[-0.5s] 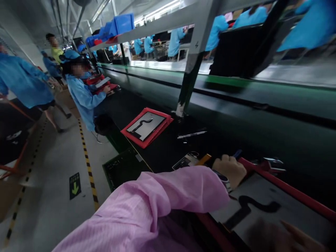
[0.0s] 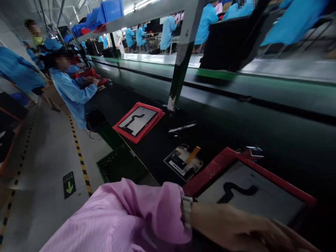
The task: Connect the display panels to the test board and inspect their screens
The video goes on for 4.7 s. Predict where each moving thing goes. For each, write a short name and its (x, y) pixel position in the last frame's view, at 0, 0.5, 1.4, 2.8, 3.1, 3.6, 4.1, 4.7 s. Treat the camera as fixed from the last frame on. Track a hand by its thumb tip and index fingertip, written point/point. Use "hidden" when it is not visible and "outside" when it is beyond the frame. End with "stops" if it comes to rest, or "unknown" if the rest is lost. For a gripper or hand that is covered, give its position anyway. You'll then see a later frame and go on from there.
blue pen: hidden outside outside (288, 237) (314, 249) (283, 238) (293, 246) (256, 241)
left hand: (267, 249)/(282, 243) outside outside/(203, 247) (196, 184)/(192, 193) (206, 195)/(206, 197) (208, 199)/(209, 199) (209, 202)/(212, 202) (210, 219)/(219, 214)

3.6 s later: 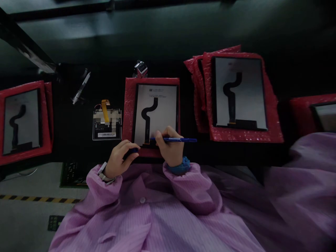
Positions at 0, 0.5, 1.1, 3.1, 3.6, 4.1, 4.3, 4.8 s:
blue pen: (174, 140) (179, 146) (170, 154) (110, 96) (108, 91) stops
left hand: (138, 153)/(139, 149) (139, 155)/(142, 150) (145, 171)/(149, 154) (111, 103)/(118, 101) (114, 105)/(121, 100) (126, 115)/(130, 116) (128, 119)/(131, 120) (128, 114)/(128, 118)
right hand: (155, 131)/(164, 142) (158, 137)/(166, 147) (151, 151)/(142, 147) (142, 129)/(145, 108) (138, 122)/(152, 92) unknown

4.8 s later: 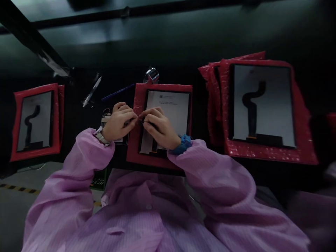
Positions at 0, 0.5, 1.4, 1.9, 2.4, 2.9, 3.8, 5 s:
left hand: (136, 119)/(136, 124) (136, 119)/(136, 125) (136, 119)/(136, 124) (137, 121)/(136, 125) (140, 123)/(137, 125) (118, 107)/(121, 110) (127, 148)/(135, 138) (139, 152)/(146, 144)
right hand: (144, 122)/(146, 129) (145, 121)/(147, 127) (145, 122)/(145, 127) (143, 123)/(145, 129) (143, 124)/(144, 128) (150, 113)/(144, 115) (153, 111)/(150, 112) (179, 147)/(181, 134)

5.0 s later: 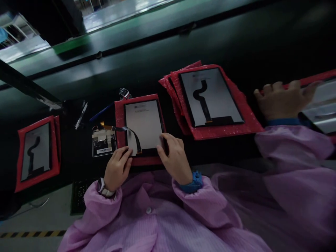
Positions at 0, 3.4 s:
display panel with black flex cable: (144, 127) (124, 126)
left hand: (128, 158)/(132, 149) (95, 140)/(109, 131)
right hand: (159, 146)/(159, 135) (138, 140)/(136, 123)

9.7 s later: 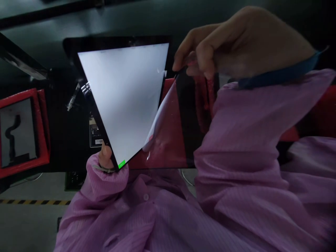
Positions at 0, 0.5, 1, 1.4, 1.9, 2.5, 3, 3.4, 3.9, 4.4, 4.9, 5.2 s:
display panel with black flex cable: hidden (146, 106) (137, 112) (130, 107) (151, 126) (149, 130) (147, 130) (168, 121) (150, 122) stops
right hand: (178, 71)/(210, 77) (196, 96)/(220, 94) (149, 63)/(160, 41) (152, 39)/(128, 41) unknown

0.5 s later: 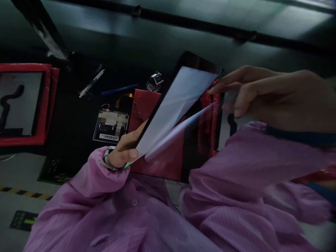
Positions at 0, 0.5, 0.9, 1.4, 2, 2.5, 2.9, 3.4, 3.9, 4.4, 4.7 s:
display panel with black flex cable: (171, 112) (162, 116) (156, 109) (165, 132) (159, 135) (158, 135) (175, 133) (155, 129) (158, 130) stops
left hand: (134, 148)/(152, 125) (132, 146)/(155, 123) (148, 139)/(153, 107) (180, 135)/(178, 102) (120, 142)/(122, 131) (121, 144)/(123, 130) (131, 152)/(134, 137) (127, 147)/(136, 132) (138, 109)/(141, 102) (134, 111)/(132, 112) (133, 117)/(133, 115)
right hand: (227, 116)/(240, 120) (196, 75)/(209, 60) (226, 57)/(181, 50) unknown

